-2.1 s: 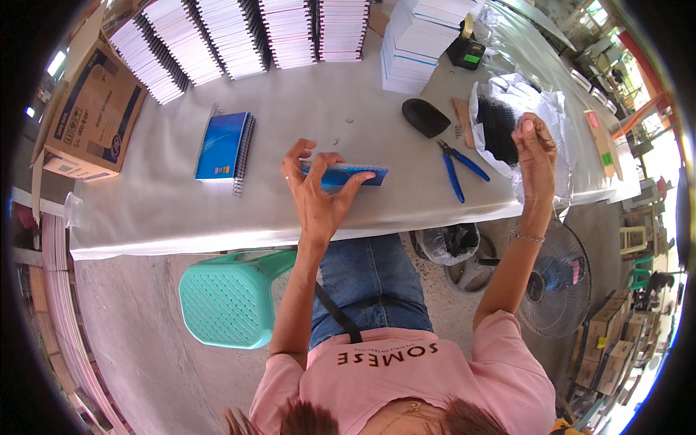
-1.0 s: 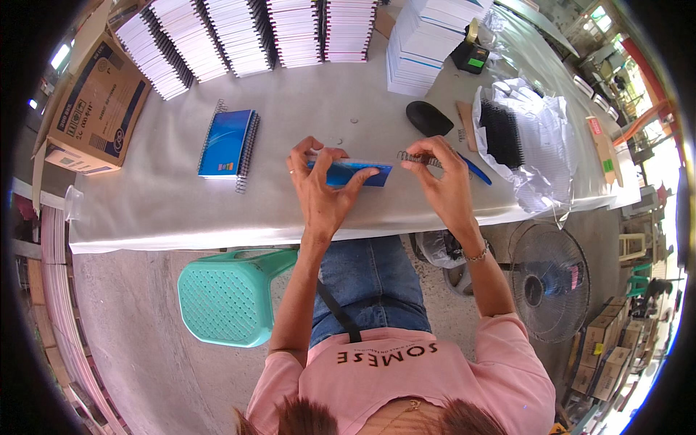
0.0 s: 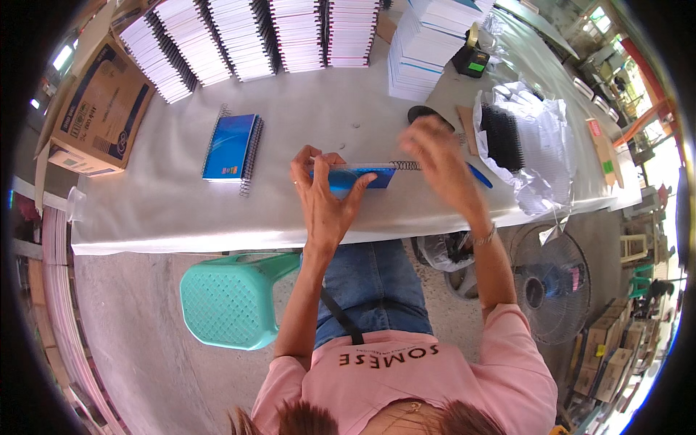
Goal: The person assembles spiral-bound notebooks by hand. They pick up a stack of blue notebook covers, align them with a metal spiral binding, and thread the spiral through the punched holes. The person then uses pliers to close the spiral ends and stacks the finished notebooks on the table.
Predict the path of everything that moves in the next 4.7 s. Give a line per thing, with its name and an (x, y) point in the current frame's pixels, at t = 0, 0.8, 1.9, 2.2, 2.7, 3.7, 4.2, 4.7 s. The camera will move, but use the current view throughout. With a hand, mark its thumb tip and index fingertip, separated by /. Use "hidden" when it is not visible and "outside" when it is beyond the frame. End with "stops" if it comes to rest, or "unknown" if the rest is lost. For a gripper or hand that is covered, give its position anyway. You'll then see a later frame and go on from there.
blue notebook: (352, 177) (355, 178) (358, 181) (355, 184) (354, 186) (356, 189) stops
black spiral coil: (418, 166) (431, 176) (418, 201) (426, 198) (408, 210) (395, 202) (376, 194) (372, 189)
black rubber pad: (427, 116) (402, 134) (417, 160) (406, 176) (406, 193) (384, 180) (374, 170) (375, 154)
left hand: (373, 178)/(340, 161) (373, 177)/(332, 158) (372, 188)/(326, 150) (369, 191)/(321, 145) (373, 196)/(331, 159) (371, 198)/(334, 157) (372, 198)/(335, 153) (372, 195)/(337, 146)
right hand: (410, 147)/(412, 140) (409, 149)/(405, 136) (408, 180)/(413, 165) (410, 184)/(409, 173) (418, 201)/(408, 185) (397, 192)/(391, 180) (383, 181)/(384, 169) (381, 175)/(383, 161)

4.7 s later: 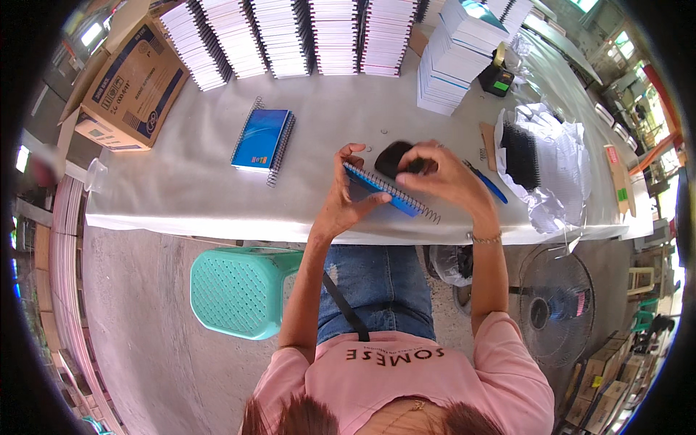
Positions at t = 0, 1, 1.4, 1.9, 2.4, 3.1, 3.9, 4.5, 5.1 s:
blue notebook: (381, 190) (396, 180) (395, 179) (392, 178) (282, 138) (266, 145) (262, 136) stops
black spiral coil: (393, 192) (407, 169) (404, 167) (400, 167) (294, 120) (282, 146) stops
black rubber pad: (398, 160) (417, 136) stops
blue-handled pliers: (482, 182) (395, 212) (370, 212) (389, 226) (481, 177) (480, 184) (488, 179) stops
blue notebook: hidden hidden hidden hidden hidden (479, 14) (478, 14) (482, 8) (446, 97)
left hand: (392, 199)/(363, 149) (374, 176)/(375, 167) (365, 182)/(374, 168) (360, 189)/(371, 170) (255, 100)/(269, 93) (298, 110)/(301, 114) (323, 106)/(320, 102) (423, 91)/(427, 82) (417, 80)/(426, 70)
right hand: (402, 181)/(405, 168) (390, 219)/(400, 188) (364, 218)/(373, 192) (388, 201)/(371, 202) (472, 171)/(476, 159) (472, 157)/(475, 146) (490, 17)/(496, 34) (493, 17)/(505, 16) (502, 76)/(495, 64)

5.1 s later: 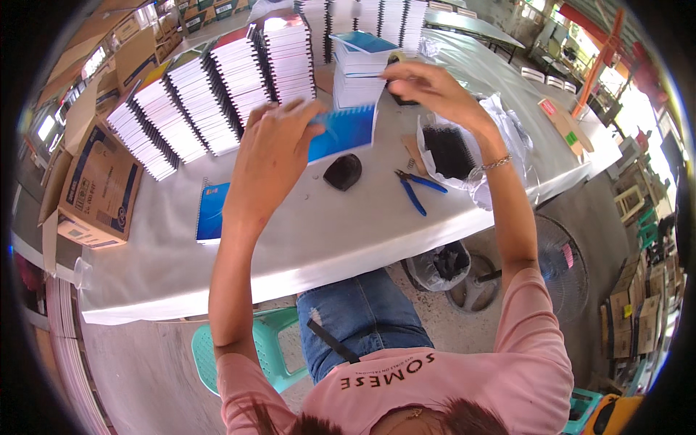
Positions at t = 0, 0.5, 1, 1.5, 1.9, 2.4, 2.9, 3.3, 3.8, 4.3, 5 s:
black rubber pad: (343, 172) (343, 172) (343, 172) (343, 172) (343, 172) (343, 172) (343, 172) (343, 172) (343, 172) (357, 200) (376, 198)
blue notebook: (340, 133) (318, 208) (316, 209) (317, 210) (318, 208) (319, 208) (319, 208) (316, 208) (316, 210) (311, 218) (321, 221)
black spiral coil: hidden (466, 148) (462, 123) (450, 125) (392, 157) (382, 185) (380, 192) (376, 189) (372, 198) (378, 218) (378, 219)
left hand: (314, 128)/(319, 116) (326, 209)/(321, 195) (355, 206)/(323, 198) (353, 203)/(327, 195) (353, 204)/(329, 195) (354, 208)/(332, 197) (353, 205)/(330, 196) (343, 202)/(325, 192) (338, 211)/(303, 196) (337, 222)/(296, 204) (338, 226)/(298, 201)
right hand: (395, 90)/(389, 81) (469, 162)/(477, 164) (478, 135)/(480, 134) (472, 134)/(474, 125) (420, 144)/(422, 127) (369, 195)/(364, 180) (363, 201)/(360, 192) (362, 193)/(361, 186) (353, 188)/(357, 176) (369, 192)/(360, 195) (375, 203)/(372, 205)

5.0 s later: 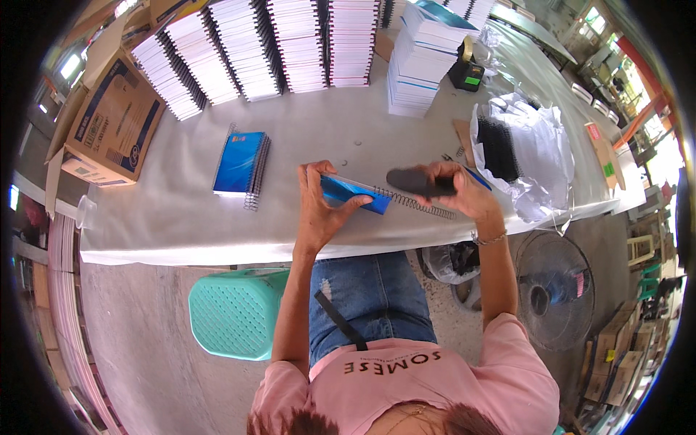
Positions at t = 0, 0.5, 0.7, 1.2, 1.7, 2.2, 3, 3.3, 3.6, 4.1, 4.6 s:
black rubber pad: (419, 182) (395, 182) (394, 180) (405, 167) (391, 169) (385, 165) (364, 173) (363, 176) (362, 175) (405, 147) (405, 147)
blue notebook: (352, 194) (353, 195) (355, 196) (358, 196) (357, 198) (361, 197) (360, 199) (365, 199) (370, 201) (373, 189) (372, 189)
black spiral coil: (413, 203) (410, 215) (403, 211) (408, 212) (392, 206) (386, 202) (373, 197) (375, 195) (380, 200) (381, 173) (379, 174)
left hand: (369, 202)/(331, 167) (371, 203)/(326, 159) (371, 205)/(325, 156) (374, 206)/(330, 154) (371, 207)/(327, 156) (371, 207)/(332, 157) (371, 205)/(336, 157) (373, 206)/(340, 157) (374, 210)/(345, 158) (351, 182)/(345, 173) (354, 184)/(351, 174)
right hand: (417, 187)/(410, 187) (410, 190)/(404, 187) (399, 197)/(400, 189) (426, 185)/(409, 173) (403, 189)/(397, 178) (386, 186)/(389, 174) (384, 189)/(377, 178) (381, 193)/(371, 184) (373, 190)/(363, 178) (422, 155)/(437, 133) (455, 186)/(469, 170)

